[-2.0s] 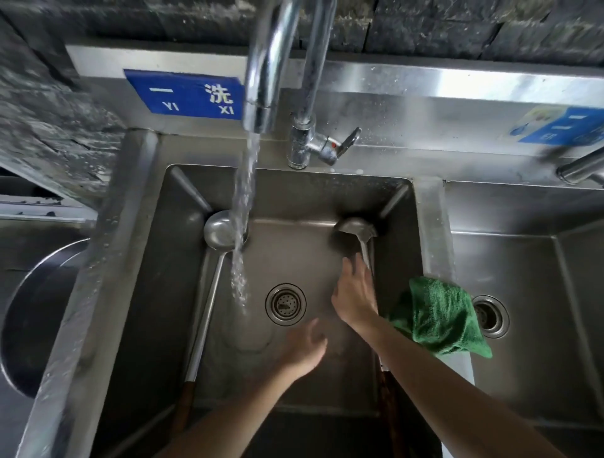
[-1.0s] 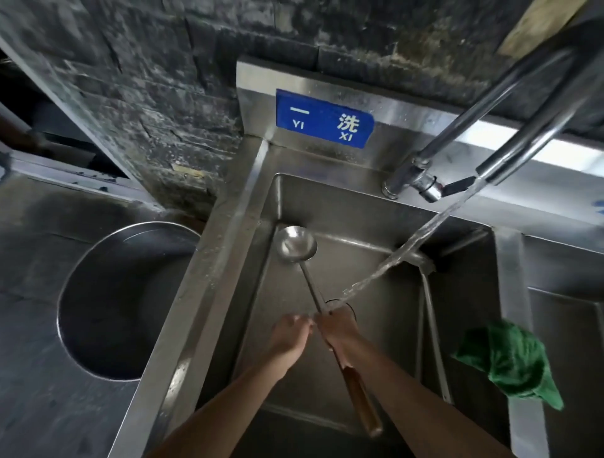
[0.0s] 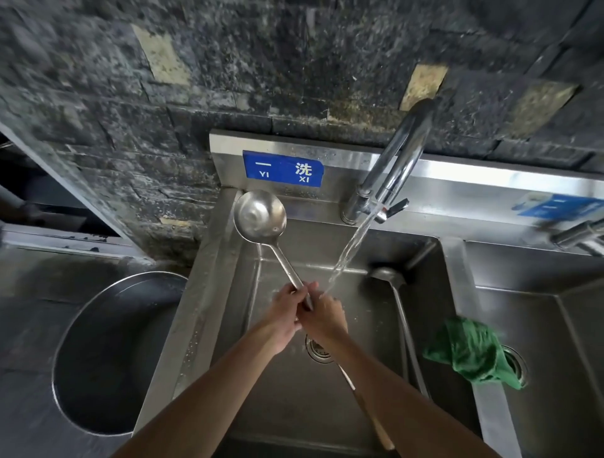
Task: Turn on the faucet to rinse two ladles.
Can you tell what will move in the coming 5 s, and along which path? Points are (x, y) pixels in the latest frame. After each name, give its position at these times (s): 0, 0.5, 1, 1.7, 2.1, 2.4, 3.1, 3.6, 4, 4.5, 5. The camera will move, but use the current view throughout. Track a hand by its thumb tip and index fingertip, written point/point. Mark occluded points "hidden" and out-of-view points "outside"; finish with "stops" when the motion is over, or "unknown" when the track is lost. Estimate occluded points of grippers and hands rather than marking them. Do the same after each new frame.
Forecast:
steel ladle with wooden handle: (299, 285) (330, 332) (329, 339) (334, 345) (327, 357) (330, 352) (340, 341) (345, 356) (324, 360) (325, 365) (329, 361)
left hand: (308, 289)/(315, 288) (308, 299)/(322, 302) (305, 326)/(306, 327) (329, 378)/(322, 335) (328, 365)/(331, 323) (323, 366)/(321, 323) (313, 353)/(324, 321) (290, 349)/(306, 327) (305, 355)/(316, 312) (306, 355)/(321, 317) (317, 360)/(333, 325)
right hand: (298, 297)/(297, 304) (340, 352)/(347, 357) (341, 356)/(333, 341) (346, 358)/(334, 338) (344, 364)/(328, 346) (341, 362)/(330, 345) (350, 351)/(340, 339) (354, 365)/(353, 367) (327, 361)/(330, 379) (321, 372)/(334, 390) (325, 369)/(335, 384)

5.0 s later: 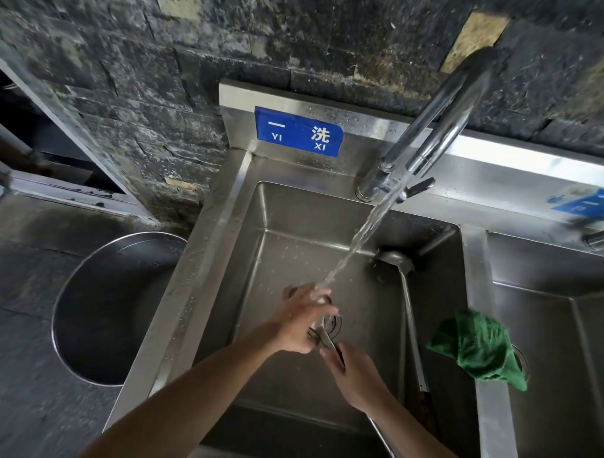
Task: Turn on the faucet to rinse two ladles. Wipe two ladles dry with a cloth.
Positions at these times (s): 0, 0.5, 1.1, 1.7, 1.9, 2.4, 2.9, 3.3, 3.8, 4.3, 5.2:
steel ladle with wooden handle: (327, 342) (327, 345) (314, 373) (274, 348) (265, 334) (256, 328) (258, 310) (261, 298) (255, 301) stops
left hand: (315, 338)/(335, 305) (309, 354)/(316, 294) (298, 335)/(310, 351) (276, 325)/(282, 324) (266, 310)/(272, 312) (256, 301)/(265, 309) (258, 315)/(252, 317) (269, 310)/(250, 303) (316, 218)/(313, 202) (398, 189)/(385, 161) (390, 194)/(387, 161)
right hand: (322, 349)/(332, 365) (325, 354)/(337, 367) (300, 322)/(295, 340) (268, 293)/(263, 292) (263, 294)/(260, 290) (263, 300)/(253, 287) (255, 302)/(254, 290) (302, 338)/(297, 327) (383, 245)/(394, 233) (407, 203)/(440, 175) (420, 205)/(439, 166)

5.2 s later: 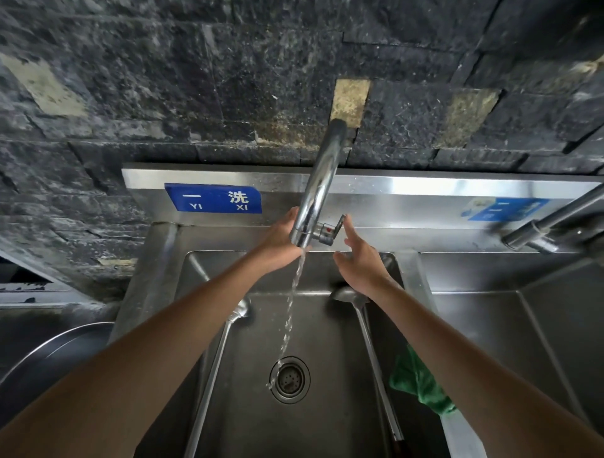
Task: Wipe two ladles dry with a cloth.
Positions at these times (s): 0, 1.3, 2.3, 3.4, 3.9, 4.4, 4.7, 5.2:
steel ladle with wooden handle: (374, 364) (374, 364) (386, 405) (325, 381) (364, 405) (405, 418) outside outside
green cloth: (420, 382) (448, 374) (400, 370) (329, 419) outside outside hidden hidden
left hand: (310, 245)/(303, 212) (441, 377)/(428, 358) (395, 415)/(402, 413) outside outside outside outside unknown
right hand: (341, 250)/(349, 209) (453, 382)/(461, 372) (416, 387)/(393, 349) (356, 402)/(323, 408) outside outside unknown

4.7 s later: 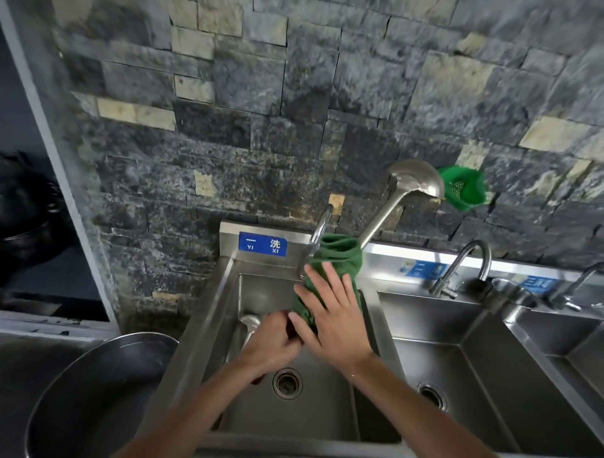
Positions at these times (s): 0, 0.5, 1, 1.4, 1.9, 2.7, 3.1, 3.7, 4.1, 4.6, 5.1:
steel ladle with wooden handle: (354, 248) (331, 253) (319, 208) (319, 223) (310, 212) (306, 172) (320, 165) (309, 176) (268, 174) (285, 173) (297, 159)
green cloth: (332, 269) (368, 208) (356, 164) (356, 169) (335, 162) (335, 124) (348, 97) (349, 99) (364, 139) (352, 67) (315, 108)
left hand: (300, 333)/(299, 335) (287, 315)/(268, 322) (286, 262)/(306, 212) (287, 277)/(303, 232) (319, 215)/(317, 230) (299, 193)/(298, 152) (312, 199)/(313, 162) (299, 210)/(304, 168) (262, 203)/(262, 165) (275, 204)/(276, 161) (279, 212)/(291, 159)
right hand: (291, 313)/(296, 286) (366, 219)/(348, 215) (351, 189)/(326, 179) (359, 194)/(328, 189) (325, 200)/(303, 187) (365, 139)/(332, 140) (365, 152)/(332, 100) (363, 160)/(330, 99) (396, 176)/(364, 155) (375, 144)/(330, 75) (343, 178)/(312, 109)

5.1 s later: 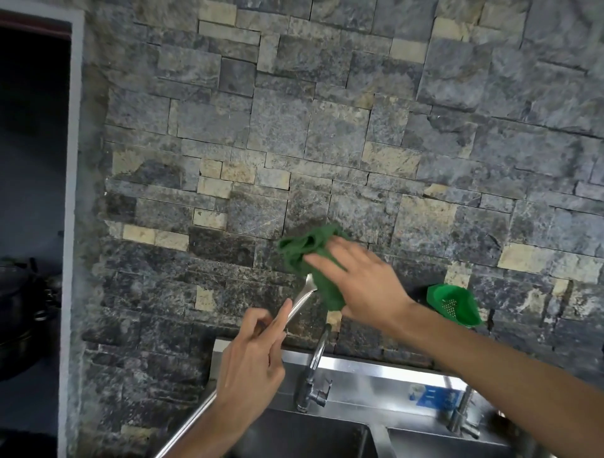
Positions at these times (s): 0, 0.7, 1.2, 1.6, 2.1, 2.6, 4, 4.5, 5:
steel ladle with wooden handle: (298, 302) (293, 287) (292, 323) (287, 335) (314, 310) (307, 290) (335, 321) (342, 359) (388, 415)
green cloth: (313, 257) (334, 239) (319, 280) (317, 287) (333, 247) (357, 301) (365, 262) (371, 349) outside
left hand: (280, 349)/(292, 301) (286, 308)/(292, 272) (309, 316)/(312, 316) (296, 322)/(304, 310) (313, 327)/(312, 302) (298, 306)/(295, 278) (322, 362)/(329, 333) (340, 378)/(349, 357) (388, 433)/(401, 420)
right hand: (340, 315)/(310, 258) (345, 271)/(327, 224) (335, 292)/(304, 280) (324, 343)/(299, 291) (334, 259)/(321, 235) (346, 266)/(338, 256) (380, 294)/(359, 266) (395, 369)/(362, 348) outside

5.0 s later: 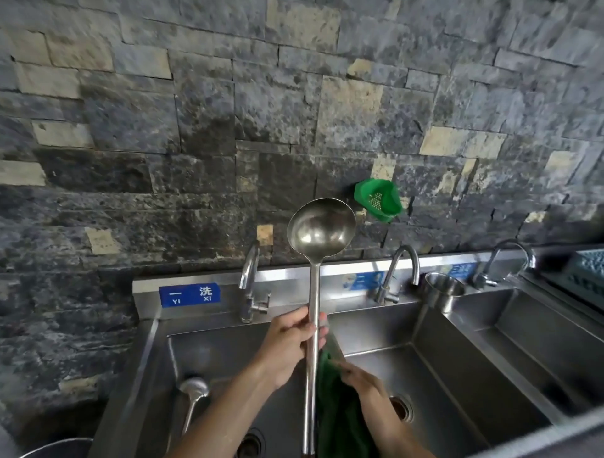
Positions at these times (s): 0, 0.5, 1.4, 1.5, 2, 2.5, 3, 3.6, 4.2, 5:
steel ladle with wooden handle: (313, 316) (391, 307) (397, 371) (393, 381) (379, 413) (374, 414) (374, 417) (378, 405) (391, 419) (391, 419)
green cloth: (340, 411) (405, 357) (431, 399) (425, 403) (399, 412) (391, 414) (391, 417) (397, 405) (386, 358) (341, 345)
left hand: (314, 332)/(326, 318) (387, 325)/(392, 314) (395, 374)/(401, 367) (389, 382)/(395, 377) (369, 401)/(373, 396) (361, 396)/(365, 390) (365, 394)/(363, 396) (372, 380)/(360, 385) (371, 343)/(366, 354) (334, 328)/(324, 328)
right hand: (338, 380)/(323, 375) (391, 345)/(389, 349) (402, 380)/(409, 383) (396, 383)/(404, 388) (373, 397)/(381, 401) (367, 397)/(375, 402) (366, 399)/(371, 400) (381, 390)/(380, 386) (388, 341)/(377, 343) (343, 335)/(336, 335)

